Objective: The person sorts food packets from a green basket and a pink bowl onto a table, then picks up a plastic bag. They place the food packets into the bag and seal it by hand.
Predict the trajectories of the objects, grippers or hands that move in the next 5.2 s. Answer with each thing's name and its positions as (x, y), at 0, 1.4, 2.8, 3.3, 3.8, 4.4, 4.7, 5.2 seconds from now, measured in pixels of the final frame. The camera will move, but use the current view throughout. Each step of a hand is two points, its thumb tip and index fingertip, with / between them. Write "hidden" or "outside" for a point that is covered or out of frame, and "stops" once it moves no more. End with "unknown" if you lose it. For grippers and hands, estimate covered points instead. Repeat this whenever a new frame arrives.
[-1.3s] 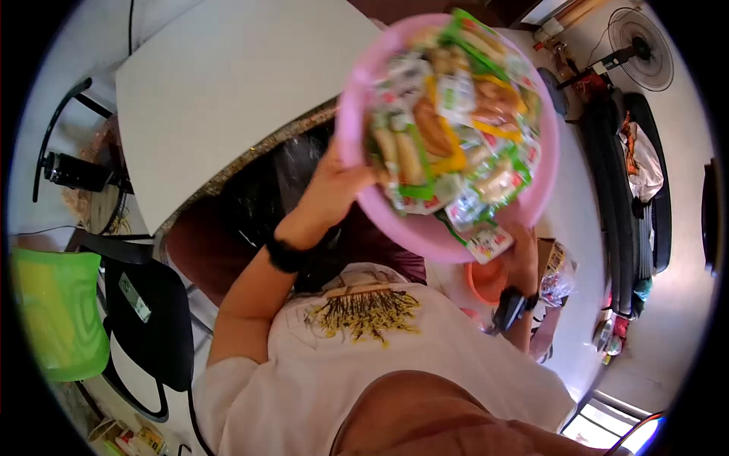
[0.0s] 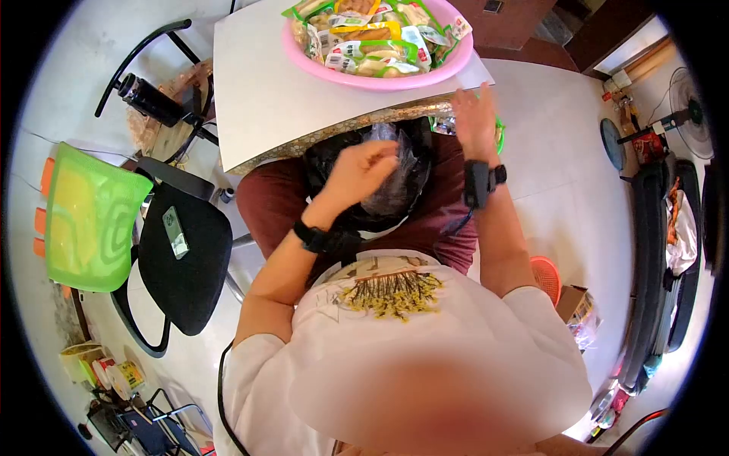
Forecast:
white tabletop board: (319, 80) (319, 80) (330, 64) (318, 62) (314, 63) (329, 75) (332, 103) (323, 64)
left hand: (390, 161)/(392, 145) (289, 93)/(269, 77) (231, 135)/(210, 124) (226, 139)/(226, 144) (223, 143)/(233, 141) (222, 140)/(238, 143) (224, 137)/(237, 139) (251, 122)/(222, 108)
right hand: (485, 85)/(472, 83) (405, 42)/(424, 26) (460, 68)/(478, 74) (466, 73)/(462, 87) (475, 88)/(465, 84) (472, 85)/(461, 83) (474, 85)/(462, 81) (458, 117)/(467, 104)

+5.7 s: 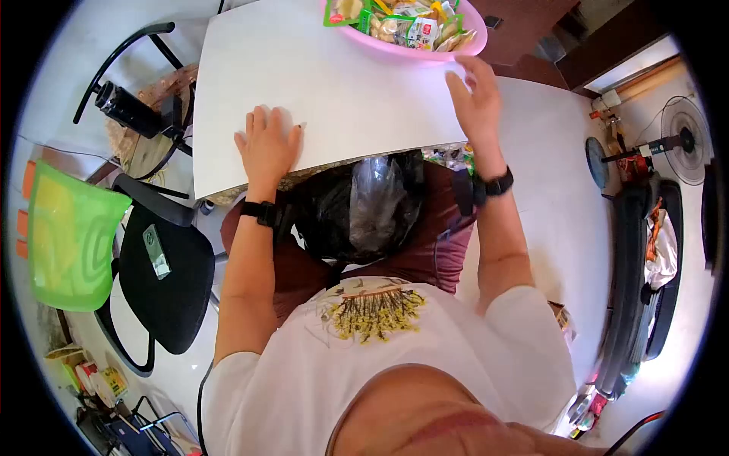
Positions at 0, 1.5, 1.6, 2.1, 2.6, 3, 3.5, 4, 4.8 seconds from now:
small green packet of round snacks: hidden (337, 95) (337, 95) (337, 95) (337, 95) (337, 95) (337, 95) (284, 100) (245, 104)
small green packet of round snacks: hidden hidden hidden hidden (388, 30) (391, 39) (379, 86) (322, 91) (288, 93)
right hand: (450, 77)/(461, 60) (374, 47)/(377, 36) (379, 34)/(380, 25) (383, 24)/(382, 19) (399, 21)/(394, 11) (399, 18)/(396, 12) (383, 86)/(392, 66) (309, 122)/(298, 92) (328, 36)/(335, 7)

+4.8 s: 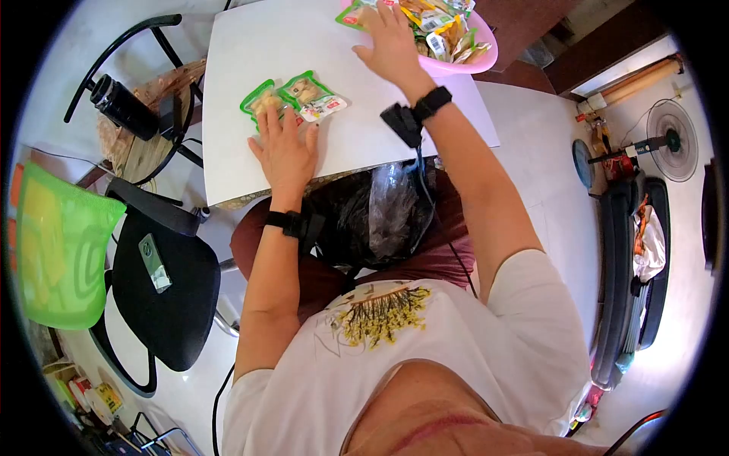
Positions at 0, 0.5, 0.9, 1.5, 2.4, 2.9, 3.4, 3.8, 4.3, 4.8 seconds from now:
small green packet of round snacks: (267, 105) (267, 105) (267, 105) (255, 111) (247, 118) stops
small green packet of round snacks: (311, 96) (311, 96) (311, 96) (291, 96) stops
green packet of pale strips: (358, 14) (436, 11) (393, 101) (398, 114) stops
green packet of pale slices: hidden hidden hidden hidden hidden (459, 47) (361, 93) (378, 72) (389, 106) (390, 107)
right hand: (358, 41)/(367, 13) (418, 4)/outside (397, 73)/(399, 63) (303, 125)/(291, 109) (469, 35)/(460, 30) (471, 31)/(467, 30) (371, 83)/(370, 82) (400, 58)/(394, 54) (408, 97)/(400, 94) (408, 95)/(402, 90)

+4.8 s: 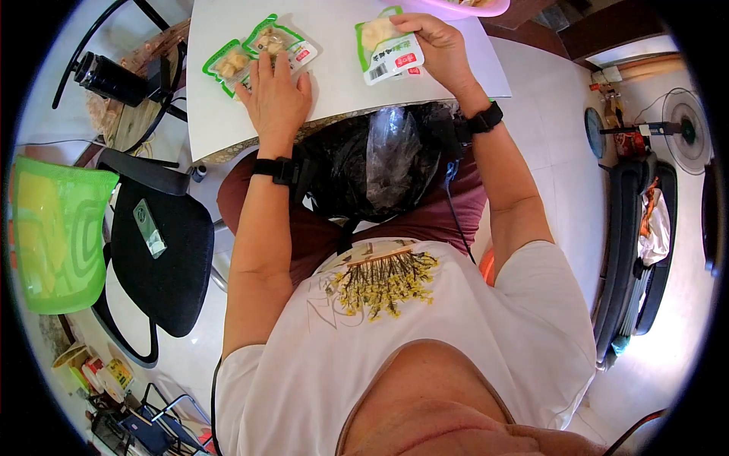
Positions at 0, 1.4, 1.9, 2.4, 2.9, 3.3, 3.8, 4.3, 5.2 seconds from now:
green packet of pale strips: (399, 64) (393, 39) (389, 34) (365, 19) (387, 42) (402, 43) (379, 50) (375, 22) outside
green packet of pale slices: (387, 44) (364, 54) (361, 50) (349, 51) (337, 54) (337, 54) (333, 52) (331, 20) outside
right hand: (407, 32)/(400, 26) (382, 64)/(384, 32) (372, 71)/(367, 38) (392, 24)/(373, 22) (385, 62)/(404, 44) (406, 59)/(420, 38) (352, 79)/(365, 35) (337, 50)/(334, 24) (268, 6)/outside

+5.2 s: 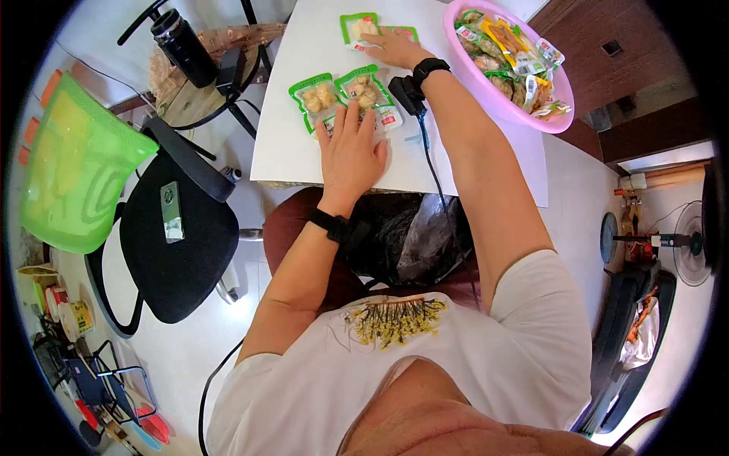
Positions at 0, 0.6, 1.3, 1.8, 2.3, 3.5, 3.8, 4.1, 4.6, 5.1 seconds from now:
small green packet of round snacks: (318, 101) (324, 105) (313, 70) (312, 65) stops
small green packet of round snacks: (367, 97) (375, 102) (354, 71) (353, 68) stops
green packet of pale strips: (400, 39) (414, 51) stops
green packet of pale slices: (361, 31) (376, 33) stops
clear plastic zip bag: (428, 237) (428, 237) (428, 237) (428, 237) (429, 241) (449, 229) (465, 233) (449, 229) (438, 220) (429, 245)
left hand: (380, 142)/(369, 111) (383, 144)/(376, 112) (358, 91)/(353, 60) (350, 76)/(344, 41) (419, 250)/(431, 238) (390, 274)/(392, 261) (426, 240)/(431, 233) (452, 240)/(460, 239) (432, 223)/(442, 219) (419, 229)/(429, 221)
right hand: (366, 52)/(363, 33) (447, 171)/(454, 145) (451, 165)/(463, 146) (454, 165)/(465, 149) (455, 199)/(455, 193) (498, 229)/(503, 226) (514, 242)/(522, 243) (497, 245)/(499, 239) (481, 248)/(475, 238) (489, 251)/(481, 240)

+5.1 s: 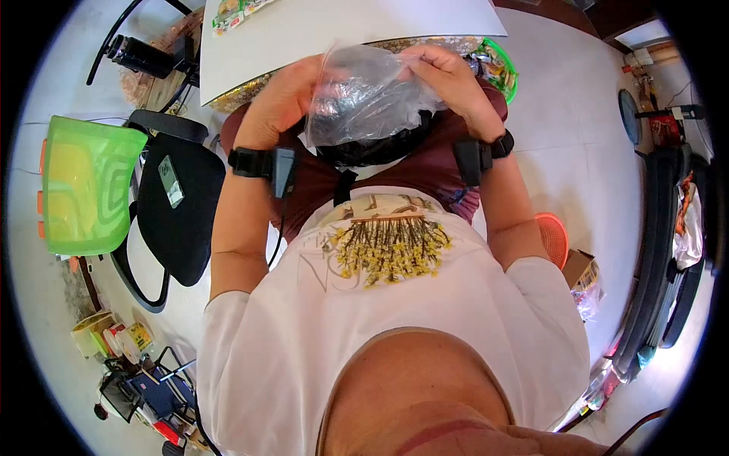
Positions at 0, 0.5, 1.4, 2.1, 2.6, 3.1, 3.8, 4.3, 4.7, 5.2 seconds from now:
clear plastic zip bag: (367, 93) (370, 83) (445, 126) (457, 143) (452, 143) (501, 154) (483, 142) (435, 96) (378, 52) (329, 32)
orange plastic basket: (547, 241) (547, 241) (547, 241) (536, 245) (495, 216) (502, 223) stops
left hand: (310, 58)/(336, 59) (331, 63)/(339, 58) (429, 84)/(433, 85) (471, 126)/(473, 132) (466, 123)/(469, 129) (510, 116)/(510, 120) (474, 93)/(478, 93) (396, 56)/(409, 58) (306, 41)/(320, 35) (271, 47)/(279, 38)
right hand: (413, 60)/(399, 54) (392, 93)/(389, 73) (523, 182)/(525, 180) (496, 228)/(509, 231) (454, 204)/(457, 198) (524, 163)/(523, 148) (509, 161)/(506, 153) (482, 106)/(484, 99) (443, 11)/(439, 21) outside

